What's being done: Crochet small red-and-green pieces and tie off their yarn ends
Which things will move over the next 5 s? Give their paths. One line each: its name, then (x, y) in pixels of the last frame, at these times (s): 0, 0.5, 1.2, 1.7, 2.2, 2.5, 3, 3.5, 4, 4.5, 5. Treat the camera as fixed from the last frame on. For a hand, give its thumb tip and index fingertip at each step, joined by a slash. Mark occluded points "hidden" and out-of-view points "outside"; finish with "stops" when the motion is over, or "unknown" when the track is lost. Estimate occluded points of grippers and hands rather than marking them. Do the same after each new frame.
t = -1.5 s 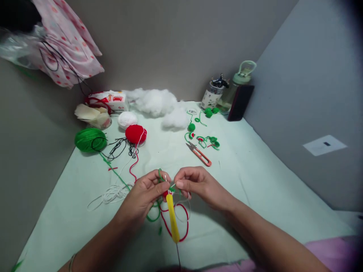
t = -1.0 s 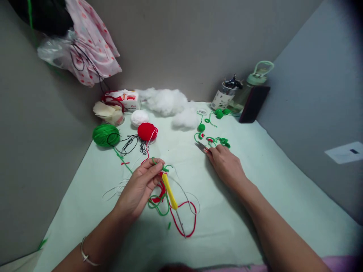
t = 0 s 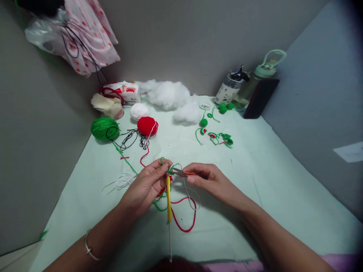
yellow-handled crochet hook: (169, 199) (165, 201) (163, 206) outside outside outside outside hidden hidden hidden hidden
orange thread snips: (185, 175) (185, 178) (224, 156) (231, 167) stops
small red-and-green crochet piece: (171, 174) (171, 179) (170, 181) (212, 249) outside outside outside outside outside outside outside
left hand: (171, 164)/(169, 164) (174, 166)/(171, 166) (171, 170)/(169, 167) (212, 229)/(211, 206) outside/(228, 216) outside/(224, 210) outside/(230, 233) outside/(218, 224) outside/(211, 221) outside/(208, 225) outside/(206, 229)
right hand: (186, 178)/(181, 179) (185, 180)/(181, 181) (219, 160)/(227, 139) (226, 250)/(220, 269) outside outside outside outside outside outside outside

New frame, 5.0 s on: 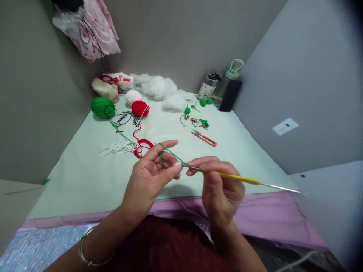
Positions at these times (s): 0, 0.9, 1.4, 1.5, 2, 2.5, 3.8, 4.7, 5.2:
yellow-handled crochet hook: (236, 178) (229, 188) (222, 184) (228, 174) (207, 198) (216, 162) (219, 196) (218, 170) (220, 193)
left hand: (183, 164)/(176, 143) (179, 165)/(172, 145) (181, 166)/(180, 148) (178, 163)/(177, 145) (180, 163)/(181, 149) (180, 166)/(181, 151) (178, 165)/(179, 150) (182, 166)/(182, 151) (182, 169)/(179, 149)
right hand: (211, 170)/(199, 170) (200, 173)/(189, 172) (197, 173)/(188, 169) (207, 168)/(198, 168) (188, 175)/(180, 169) (199, 160)/(192, 160) (192, 177)/(182, 172) (195, 166)/(189, 164) (191, 178)/(181, 171)

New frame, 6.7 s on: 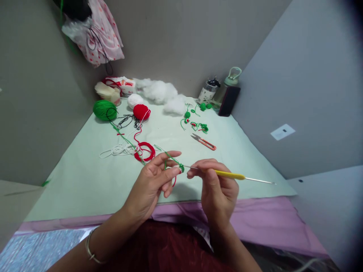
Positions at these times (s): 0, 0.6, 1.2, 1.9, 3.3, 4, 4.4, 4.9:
yellow-handled crochet hook: (226, 175) (225, 198) (227, 194) (226, 201) (203, 202) (219, 166) (221, 200) (227, 177)
left hand: (183, 167)/(181, 153) (181, 166)/(176, 147) (186, 170)/(177, 149) (183, 173)/(167, 140) (186, 171)/(177, 146) (183, 171)/(182, 153) stops
right hand: (208, 168)/(200, 166) (202, 184)/(192, 176) (202, 180)/(192, 173) (200, 187)/(188, 182) (186, 180)/(180, 173) (206, 165)/(196, 166) (195, 184)/(186, 179) (206, 171)/(195, 169)

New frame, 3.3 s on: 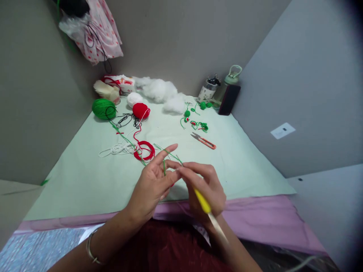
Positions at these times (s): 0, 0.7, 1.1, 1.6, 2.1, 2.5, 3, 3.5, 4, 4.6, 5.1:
yellow-handled crochet hook: (202, 201) (218, 165) (221, 199) (227, 176) (225, 177) (217, 168) (225, 185) (226, 173) (227, 172) (222, 168) (226, 181)
left hand: (186, 170)/(176, 145) (182, 170)/(181, 152) (182, 171)/(178, 151) (180, 167)/(180, 150) (180, 166)/(183, 154) (182, 168)/(183, 154) (181, 170)/(180, 153) (181, 167)/(180, 150) (179, 166)/(182, 153) (183, 171)/(183, 155) (178, 166)/(181, 153)
right hand: (186, 179)/(180, 173) (206, 164)/(195, 165) (195, 183)/(185, 179) (206, 170)/(195, 168) (201, 170)/(193, 166) (200, 165)/(191, 165) (200, 178)/(190, 174) (205, 169)/(196, 167) (206, 166)/(197, 164) (206, 166)/(197, 167) (203, 173)/(193, 168)

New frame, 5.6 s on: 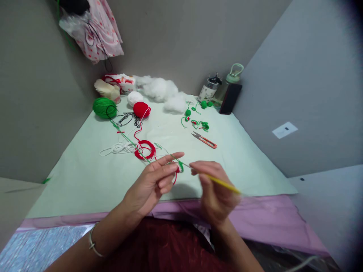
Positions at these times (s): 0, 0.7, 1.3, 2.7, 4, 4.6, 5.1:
yellow-handled crochet hook: (222, 183) (223, 175) (220, 173) (203, 216) (218, 166) (219, 204) (209, 205)
left hand: (181, 165)/(185, 155) (183, 170)/(181, 151) (184, 167)/(183, 150) (181, 168)/(176, 146) (183, 172)/(182, 153) (179, 171)/(179, 154) (179, 172)/(179, 156)
right hand: (199, 174)/(191, 167) (204, 170)/(192, 168) (201, 167)/(192, 168) (186, 184)/(176, 179) (202, 165)/(193, 164) (194, 187)/(185, 181) (187, 187)/(179, 178)

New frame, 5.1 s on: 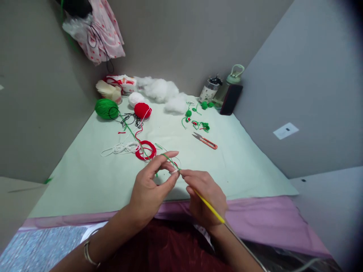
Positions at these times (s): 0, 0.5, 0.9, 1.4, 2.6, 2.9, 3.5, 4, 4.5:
yellow-handled crochet hook: (209, 206) (224, 174) (213, 192) (216, 165) (223, 181) (216, 174) (216, 166) (218, 166) (197, 208)
left hand: (179, 172)/(179, 156) (180, 170)/(179, 151) (180, 168)/(183, 155) (182, 170)/(183, 156) (179, 165)/(182, 154) (184, 169)/(183, 150) (183, 174)/(185, 156) (183, 173)/(183, 155) (184, 170)/(179, 149)
right hand: (187, 188)/(179, 179) (208, 171)/(197, 170) (193, 177)/(187, 170) (206, 164)/(196, 165) (199, 173)/(192, 168) (195, 169)/(188, 168) (204, 165)/(196, 169) (207, 164)/(197, 167) (186, 185)/(177, 177)

